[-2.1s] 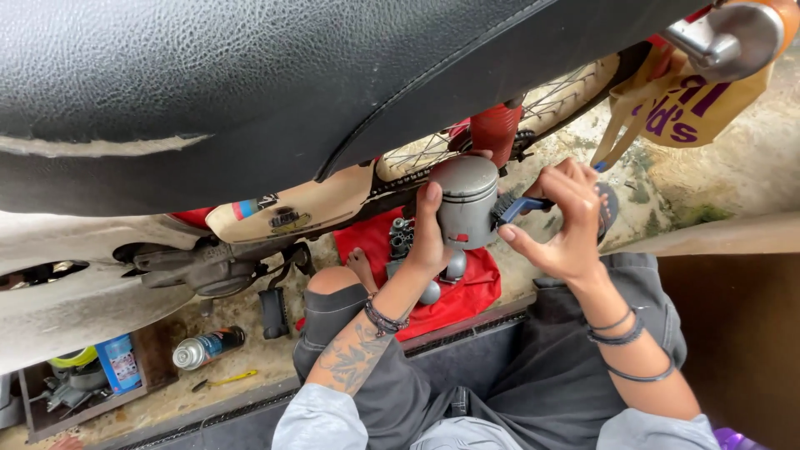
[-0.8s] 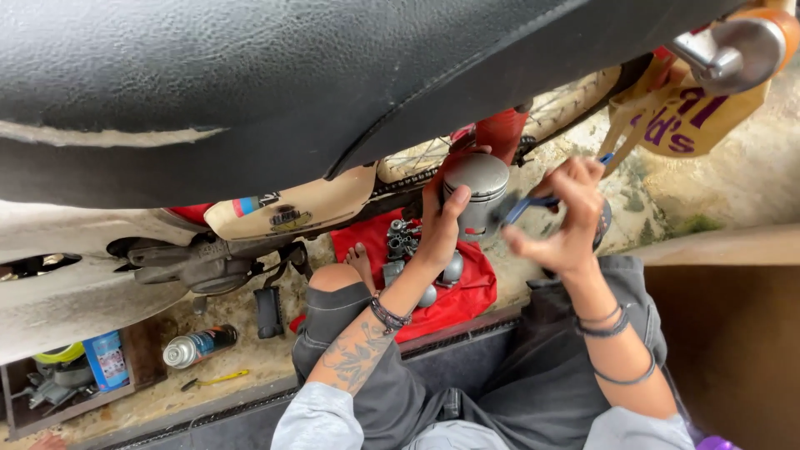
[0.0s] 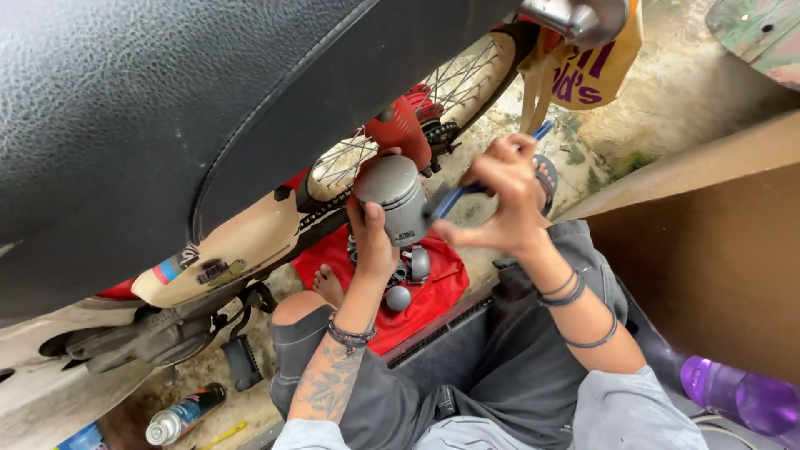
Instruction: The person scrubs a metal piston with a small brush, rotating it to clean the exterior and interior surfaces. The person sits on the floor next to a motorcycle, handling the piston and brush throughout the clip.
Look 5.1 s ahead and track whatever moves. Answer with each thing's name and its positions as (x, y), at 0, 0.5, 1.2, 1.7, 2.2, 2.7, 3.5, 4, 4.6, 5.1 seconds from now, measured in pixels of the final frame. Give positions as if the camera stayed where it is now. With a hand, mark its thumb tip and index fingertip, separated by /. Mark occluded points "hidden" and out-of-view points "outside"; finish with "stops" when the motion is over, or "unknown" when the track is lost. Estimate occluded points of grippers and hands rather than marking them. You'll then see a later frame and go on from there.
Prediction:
metal piston: (394, 199) (403, 196) (407, 202) (408, 203) (412, 187) (422, 207) (460, 197) (459, 219) (411, 213) (415, 219)
small blue-handled brush: (475, 186) (468, 205) (492, 185) (481, 200) (498, 176) (507, 170) (522, 193) (508, 242) (460, 267) (468, 276)
left hand: (375, 206)/(364, 181) (393, 201)/(372, 177) (395, 210)/(407, 156) (390, 216)/(403, 161) (394, 200)/(401, 150) (406, 222)/(425, 168) (491, 210)/(466, 164) (473, 215)/(482, 189) (435, 211)/(423, 178) (445, 229)/(430, 186)
right hand: (430, 230)/(470, 192) (415, 264)/(456, 224) (438, 226)/(484, 191) (420, 258)/(460, 217) (432, 224)/(480, 187) (448, 218)/(482, 192) (524, 187)/(516, 171) (506, 217)/(506, 190) (458, 245)/(456, 222) (468, 257)/(463, 235)

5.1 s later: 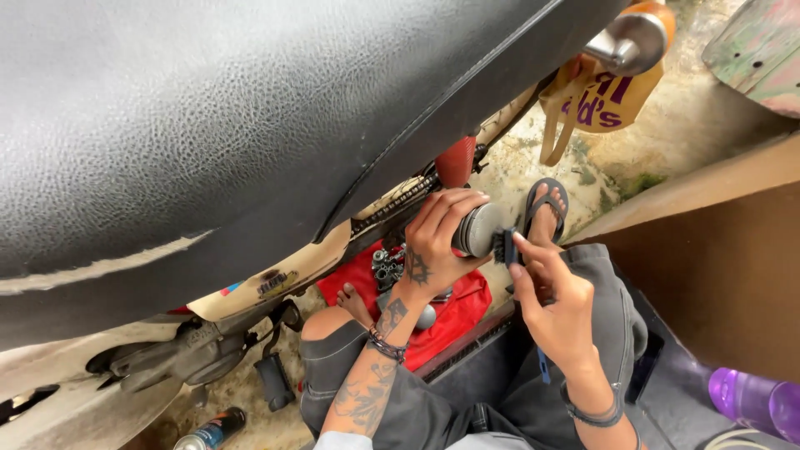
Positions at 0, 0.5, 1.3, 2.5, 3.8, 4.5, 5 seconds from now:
metal piston: (472, 230) (477, 230) (476, 221) (489, 234) stops
small blue-handled brush: (520, 285) (522, 274) (524, 266) (561, 243) (543, 265) (558, 248) (564, 232)
left hand: (498, 240)/(491, 198) (505, 236)/(495, 199) (511, 232)/(494, 189) (512, 253)/(506, 205) (502, 243)/(508, 207) (511, 250)/(513, 212) (516, 253)/(511, 208)
right hand: (518, 266)/(514, 245) (518, 268)/(519, 244) (494, 259)/(495, 254) (544, 234)/(545, 226) (515, 252)/(515, 246) (533, 235)/(534, 230) (540, 214)/(536, 205)

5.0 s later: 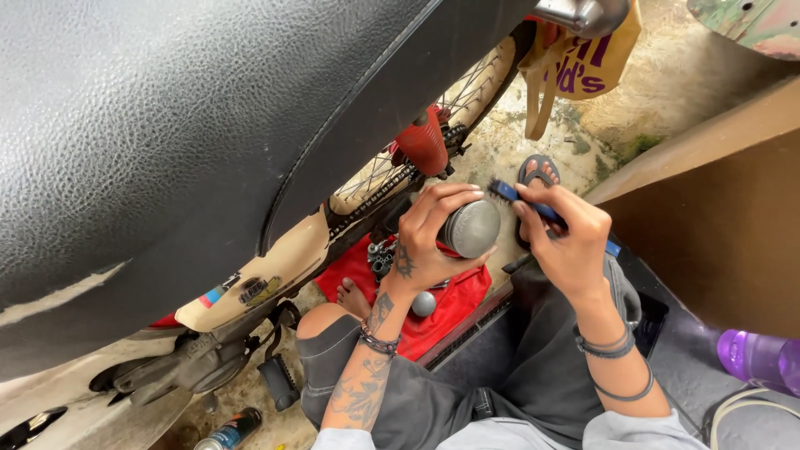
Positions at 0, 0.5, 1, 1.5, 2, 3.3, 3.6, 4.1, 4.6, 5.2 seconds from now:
metal piston: (468, 228) (469, 209) (469, 228) (473, 216) (443, 208) (451, 210) (443, 211) (440, 207) (449, 205) (453, 206)
small blue-handled brush: (545, 214) (516, 221) (521, 234) (533, 191) (509, 208) (530, 208) (521, 209) (495, 230) (527, 211) (529, 209)
left hand: (495, 240)/(483, 195) (483, 229)/(455, 174) (404, 212)/(465, 149) (461, 186)/(474, 189) (441, 196)/(439, 174) (453, 217)/(457, 177) (449, 225)/(452, 176) (449, 222)/(451, 177) (471, 224)/(466, 174) (440, 219)/(455, 169)
right hand: (519, 197)/(514, 188) (505, 203)/(479, 186) (473, 248)/(483, 191) (516, 207)/(511, 172) (482, 213)/(493, 209) (474, 239)/(511, 212) (466, 244)/(502, 216) (436, 275)/(469, 246) (464, 246)/(504, 218) (467, 246)/(506, 217)

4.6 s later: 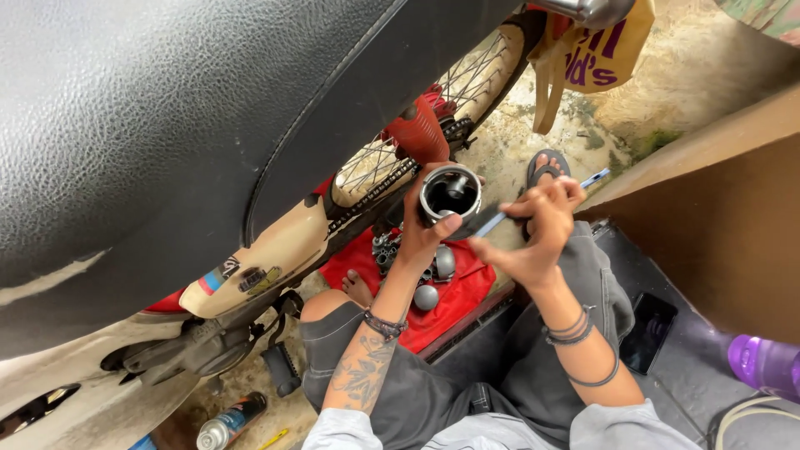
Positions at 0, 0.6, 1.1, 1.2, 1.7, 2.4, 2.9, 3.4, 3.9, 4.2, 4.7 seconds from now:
metal piston: (450, 199) (454, 201) (453, 208) (457, 212) (454, 208) (440, 203) (437, 200) (454, 206) (457, 202) (466, 214) (444, 206)
small blue-handled brush: (530, 206) (533, 205) (526, 215) (540, 207) (522, 218) (506, 221) (505, 220) (522, 215) (527, 223) (550, 215) (513, 226)
left hand: (471, 219)/(469, 167) (439, 213)/(458, 163) (444, 213)/(466, 173) (449, 217)/(471, 177) (450, 214)/(466, 174) (432, 207)/(454, 168) (426, 194)/(450, 165) (455, 208)/(465, 171) (454, 204)/(471, 169) (481, 223)/(487, 188) (458, 206)/(446, 177)
right hand: (465, 241)/(506, 213) (468, 241)/(509, 212) (463, 256)/(501, 224) (477, 243)/(516, 213) (459, 257)/(498, 226) (452, 253)/(484, 225) (448, 252)/(483, 227) (462, 252)/(496, 225) (465, 256)/(498, 231) (491, 243)/(525, 219) (449, 260)/(484, 233)

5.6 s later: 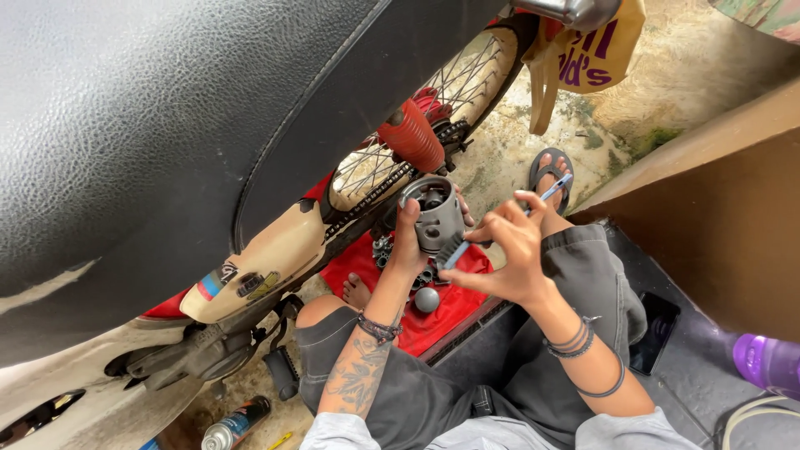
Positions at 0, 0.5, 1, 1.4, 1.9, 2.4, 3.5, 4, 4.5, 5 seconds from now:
metal piston: (434, 214) (439, 210) (442, 199) (439, 208) (447, 212) (450, 211) (456, 221) (457, 221) (461, 223) (458, 217)
small blue-handled brush: (498, 229) (517, 213) (530, 205) (527, 210) (529, 215) (531, 213) (532, 215) (530, 214) (534, 211) (527, 211)
left hand: (413, 204)/(458, 191) (427, 207)/(459, 191) (431, 196)/(441, 165) (412, 218)/(457, 179) (428, 208)/(460, 174) (458, 236)/(464, 183) (462, 229)/(468, 184) (471, 215)/(477, 191) (461, 205)/(486, 188) (469, 209)/(478, 181)
right hand: (438, 275)/(471, 243) (457, 247)/(495, 218) (467, 231)/(504, 210) (466, 238)/(505, 214) (472, 247)/(508, 218) (471, 243)/(507, 216) (480, 244)/(512, 218) (481, 241)/(511, 213) (492, 237)/(520, 210) (485, 238)/(514, 211)

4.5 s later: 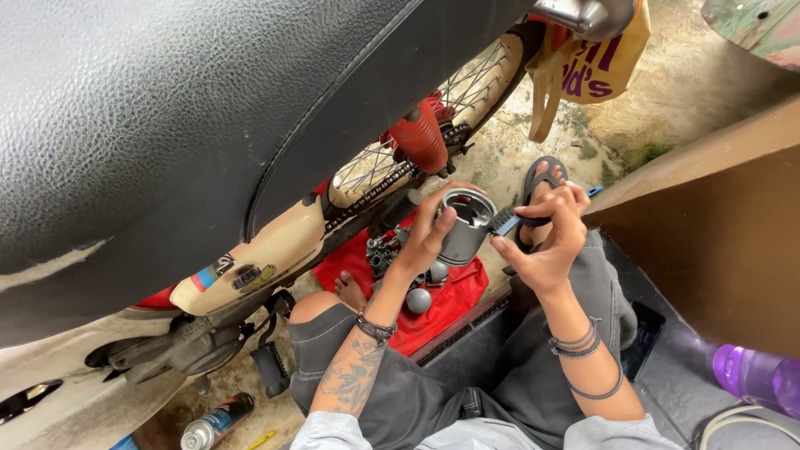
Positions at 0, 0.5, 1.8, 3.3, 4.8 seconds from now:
metal piston: (462, 225) (460, 219) (438, 204) (462, 208) (452, 217)
small blue-handled brush: (535, 216) (528, 216) (517, 217) (533, 221) (504, 235)
left hand: (464, 207)/(488, 191) (471, 211)/(480, 184) (433, 212)/(450, 174) (451, 214)/(469, 166) (457, 191)/(452, 178)
right hand: (493, 240)/(521, 214) (486, 241)/(515, 215) (457, 251)/(491, 221) (465, 252)/(504, 228) (441, 278)/(477, 251)

